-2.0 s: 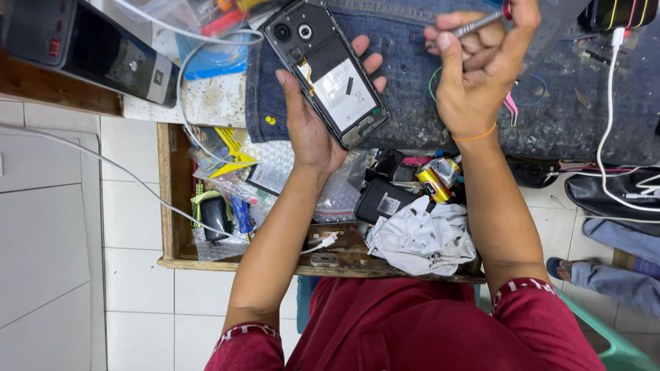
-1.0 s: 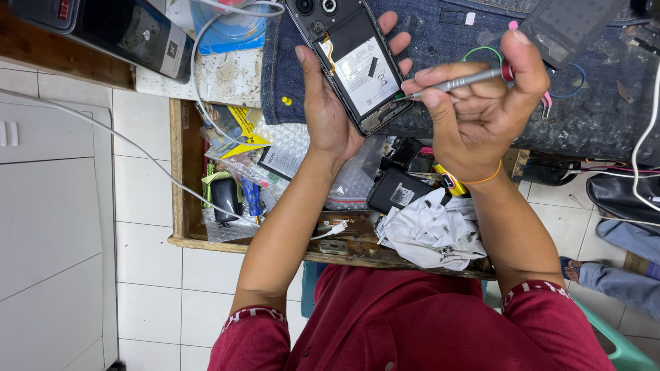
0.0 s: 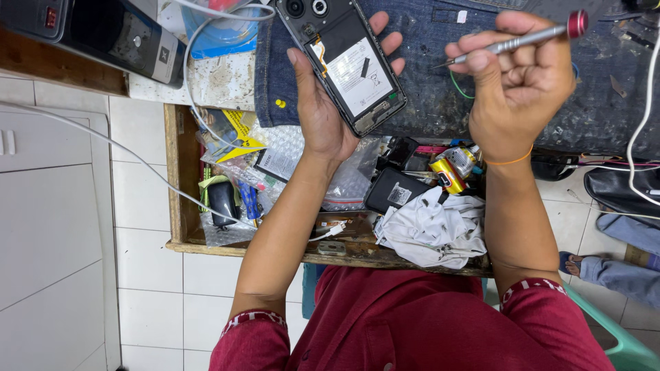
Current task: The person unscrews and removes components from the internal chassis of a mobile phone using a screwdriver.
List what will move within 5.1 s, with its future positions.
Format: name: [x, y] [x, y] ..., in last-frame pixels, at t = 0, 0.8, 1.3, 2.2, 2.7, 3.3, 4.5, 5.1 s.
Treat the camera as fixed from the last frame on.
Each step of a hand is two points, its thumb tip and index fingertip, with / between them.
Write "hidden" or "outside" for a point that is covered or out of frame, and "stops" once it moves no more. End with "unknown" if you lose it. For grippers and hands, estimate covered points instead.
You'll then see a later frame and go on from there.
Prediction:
silver precision screwdriver with red cap: [514, 43] [492, 32] [490, 33] [457, 71] [451, 78] [421, 104] [526, 27] [511, 25]
right hand: [478, 43]/[519, 16] [459, 37]/[545, 4] [458, 39]/[535, 8] [425, 76]/[509, 30] [419, 83]/[496, 40] [416, 96]/[439, 81] [492, 30]/[579, 1] [484, 29]/outside

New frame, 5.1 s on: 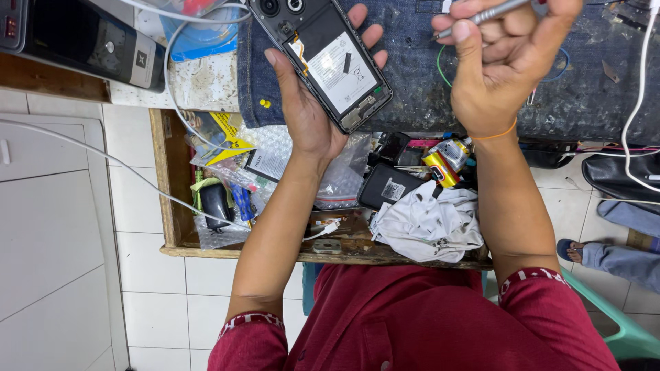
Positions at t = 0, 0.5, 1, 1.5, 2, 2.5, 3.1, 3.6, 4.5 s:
silver precision screwdriver with red cap: [491, 13] [435, 77] [428, 83] [429, 80] [429, 83] [429, 84] [393, 107] [400, 100] [474, 19]
right hand: [464, 18]/outside [414, 85]/[484, 33] [408, 91]/[467, 42] [406, 92]/[466, 39] [410, 91]/[472, 37] [409, 92]/[467, 42] [396, 105]/[418, 87] [399, 101]/[409, 83] [443, 27]/outside

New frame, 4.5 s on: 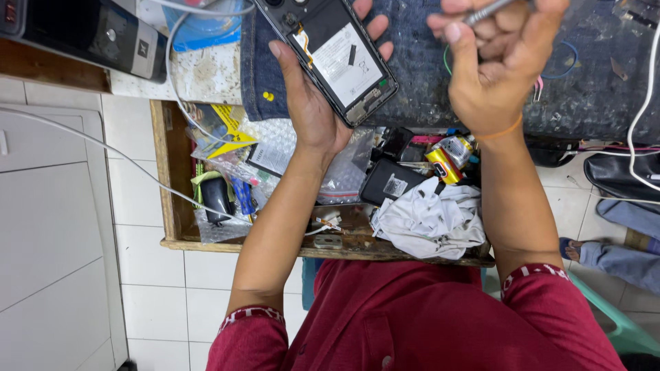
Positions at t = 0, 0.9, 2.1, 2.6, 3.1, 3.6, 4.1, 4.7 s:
silver precision screwdriver with red cap: [488, 10] [451, 59] [427, 74] [425, 70] [476, 42] [491, 18] [483, 22] [488, 19]
right hand: [455, 19]/outside [419, 66]/[510, 6] [399, 82]/[476, 25] [400, 79]/[484, 23] [442, 52]/outside [473, 18]/outside [460, 25]/outside [465, 21]/outside

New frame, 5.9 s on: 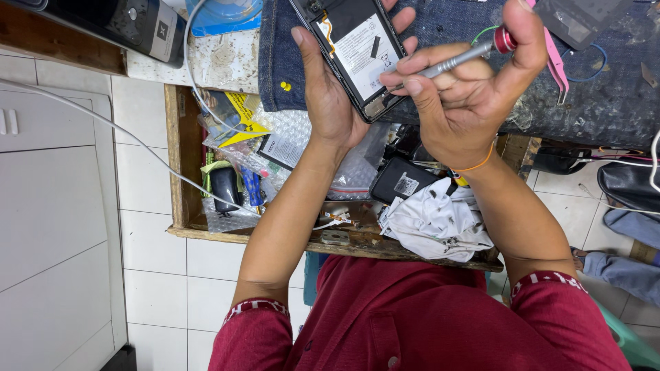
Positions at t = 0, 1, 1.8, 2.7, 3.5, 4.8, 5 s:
silver precision screwdriver with red cap: [452, 63] [445, 59] [438, 72] [419, 94] [513, 28] [508, 10] [491, 37]
left hand: [290, 36]/[379, 5] [293, 34]/[376, 5] [291, 33]/[379, 4] [289, 35]/[370, 3] [294, 35]/outside stops
right hand: [418, 71]/[515, 18] [395, 80]/[510, 15] [399, 83]/[486, 39] [412, 86]/[434, 62] [529, 13]/outside [478, 16]/outside [455, 46]/outside

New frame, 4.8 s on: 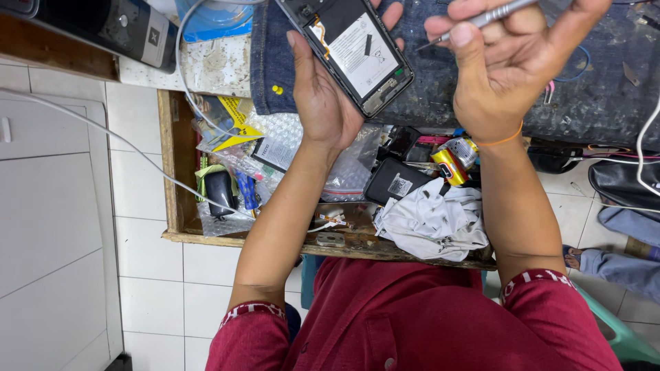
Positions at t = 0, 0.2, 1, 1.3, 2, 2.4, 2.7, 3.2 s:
silver precision screwdriver with red cap: [493, 14] [478, 41] [450, 67] [457, 66] [391, 93] [451, 29] [472, 14] [504, 9]
right hand: [464, 21]/outside [442, 50]/outside [420, 77]/[509, 15] [423, 74]/[515, 16] [376, 101]/[386, 93] [439, 48]/[445, 49] [470, 27]/[460, 25] outside

